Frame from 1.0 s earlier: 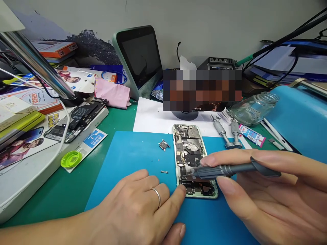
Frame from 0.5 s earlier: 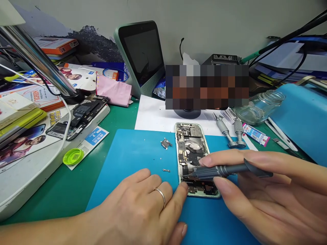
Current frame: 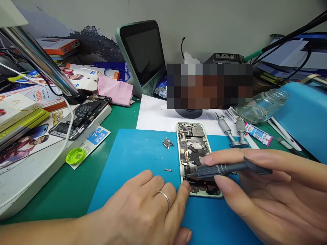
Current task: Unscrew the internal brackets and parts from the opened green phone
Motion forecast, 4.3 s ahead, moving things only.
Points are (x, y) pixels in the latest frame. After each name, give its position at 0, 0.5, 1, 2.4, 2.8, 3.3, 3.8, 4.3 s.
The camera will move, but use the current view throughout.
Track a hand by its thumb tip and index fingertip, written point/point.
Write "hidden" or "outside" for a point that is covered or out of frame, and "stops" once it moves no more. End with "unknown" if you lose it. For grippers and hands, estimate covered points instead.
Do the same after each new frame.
dark gray precision screwdriver: (228, 169) (213, 176) (206, 177) (204, 176) (206, 175) (206, 173) (207, 177) (207, 175)
right hand: (214, 178)/(235, 157) (217, 188)/(243, 164) (206, 187)/(228, 169) (210, 184)/(210, 167) (212, 184)/(221, 164) (212, 181)/(218, 160) (217, 186)/(216, 171) (217, 184)/(218, 168)

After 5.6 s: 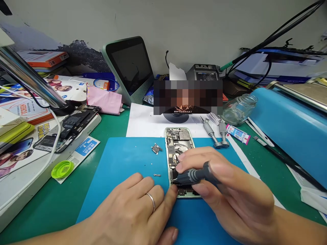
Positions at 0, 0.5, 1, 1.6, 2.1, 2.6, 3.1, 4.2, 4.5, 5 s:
dark gray precision screwdriver: (196, 176) (229, 164) (271, 169) (246, 172) (229, 169) (221, 196) (192, 186) (190, 193) (190, 194) outside
left hand: (177, 218)/(178, 191) (178, 226)/(179, 193) (179, 228)/(183, 188) (182, 229)/(183, 187) (168, 196)/(169, 200) (171, 215)/(179, 198) (173, 219)/(177, 191) (173, 222)/(179, 194) (173, 221)/(179, 193) (181, 224)/(195, 235)
right hand: (196, 188)/(215, 167) (224, 172)/(282, 125) (234, 170)/(292, 140) (227, 172)/(282, 148) (216, 173)/(256, 147) (204, 184)/(195, 188) (178, 182)/(180, 183) (180, 183)/(185, 188) (180, 180)/(187, 187) outside/(188, 230)

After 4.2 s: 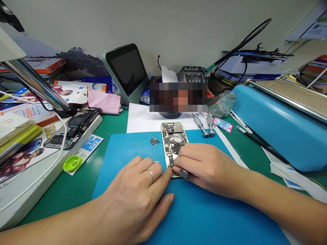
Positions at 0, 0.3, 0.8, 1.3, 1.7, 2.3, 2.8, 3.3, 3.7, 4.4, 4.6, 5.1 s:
dark gray precision screwdriver: (184, 173) (184, 173) (207, 217) (202, 204) (197, 194) (195, 193) (199, 193) (244, 127) (210, 130) (199, 127) (197, 127) (193, 125)
left hand: (171, 193)/(175, 174) (171, 192)/(175, 173) (177, 191)/(188, 198) (178, 177)/(181, 190) (176, 167)/(174, 181) (174, 165)/(174, 179) (173, 161)/(167, 181) (174, 164)/(166, 180) (174, 165)/(167, 180) (174, 167)/(166, 183) (175, 166)/(167, 182) (172, 170)/(163, 185)
right hand: (176, 165)/(181, 170) (176, 163)/(182, 169) (191, 199)/(182, 194) (194, 186)/(173, 179) (184, 176)/(169, 167) (182, 174)/(169, 166) (182, 176)/(171, 163) (245, 134)/(223, 129) (206, 142)/(199, 131) (196, 144)/(196, 140) (195, 139)/(193, 136) (215, 124)/(206, 125)

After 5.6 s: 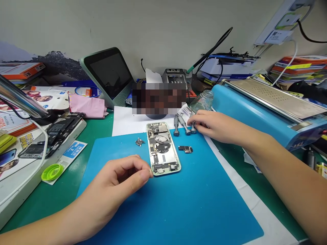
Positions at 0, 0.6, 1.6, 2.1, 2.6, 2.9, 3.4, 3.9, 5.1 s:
silver precision screwdriver: (193, 123) (193, 123) (204, 117) hidden (157, 187) (150, 203) hidden hidden hidden
left hand: (152, 167)/(146, 183) (152, 167)/(146, 182) (153, 168)/(150, 181) (153, 167)/(149, 182) (154, 168)/(152, 181) (154, 167)/(152, 182) (155, 168)/(151, 183) (155, 170)/(150, 184) (156, 172)/(156, 180)
right hand: (193, 126)/(187, 127) (193, 126)/(188, 127) (203, 119)/(201, 117) (168, 170)/(162, 156) (167, 210)/(136, 213) (172, 216)/(143, 190) (183, 160)/(204, 118) (180, 156)/(200, 117) (173, 153)/(185, 114)

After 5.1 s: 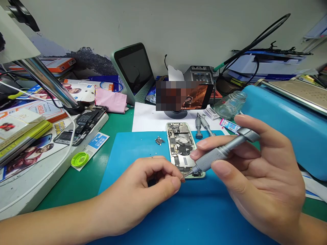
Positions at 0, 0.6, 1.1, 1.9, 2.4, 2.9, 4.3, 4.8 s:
silver precision screwdriver: (222, 152) (234, 145) (228, 150) (202, 157) (199, 159) (194, 165) (191, 164) (192, 164)
left hand: (184, 177)/(182, 187) (176, 194)/(186, 169) (179, 203)/(183, 172) (178, 198)/(180, 173) (175, 199)/(179, 176) (172, 194)/(177, 188) (172, 195)/(174, 191) (173, 192)/(177, 187)
right hand: (214, 162)/(241, 119) (219, 152)/(257, 114) (212, 159)/(253, 126) (195, 168)/(206, 138) (194, 167)/(200, 137) (195, 175)/(196, 147) (205, 172)/(188, 146) (202, 170)/(187, 150)

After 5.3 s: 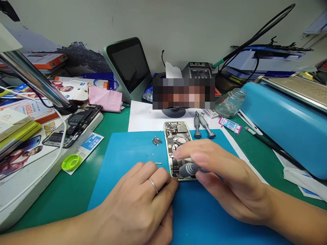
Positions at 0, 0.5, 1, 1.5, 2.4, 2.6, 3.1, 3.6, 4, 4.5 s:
silver precision screwdriver: (190, 169) (188, 167) (189, 167) (188, 167) (201, 171) (199, 173) (235, 155) (226, 151) (226, 154) (225, 154)
left hand: (167, 194)/(177, 185) (168, 197)/(175, 189) (168, 195)/(176, 188) (170, 194)/(180, 182) (168, 198)/(180, 186) (171, 199)/(181, 183) (174, 202)/(184, 176) (177, 203)/(184, 176) (174, 202)/(181, 172) (174, 201)/(184, 178)
right hand: (202, 173)/(186, 157) (196, 172)/(186, 156) (195, 173)/(192, 156) (196, 176)/(189, 160) (203, 181)/(210, 155) (202, 184)/(215, 162) (216, 159)/(214, 139) (213, 150)/(208, 150) (213, 161)/(210, 155) (215, 156)/(207, 154)

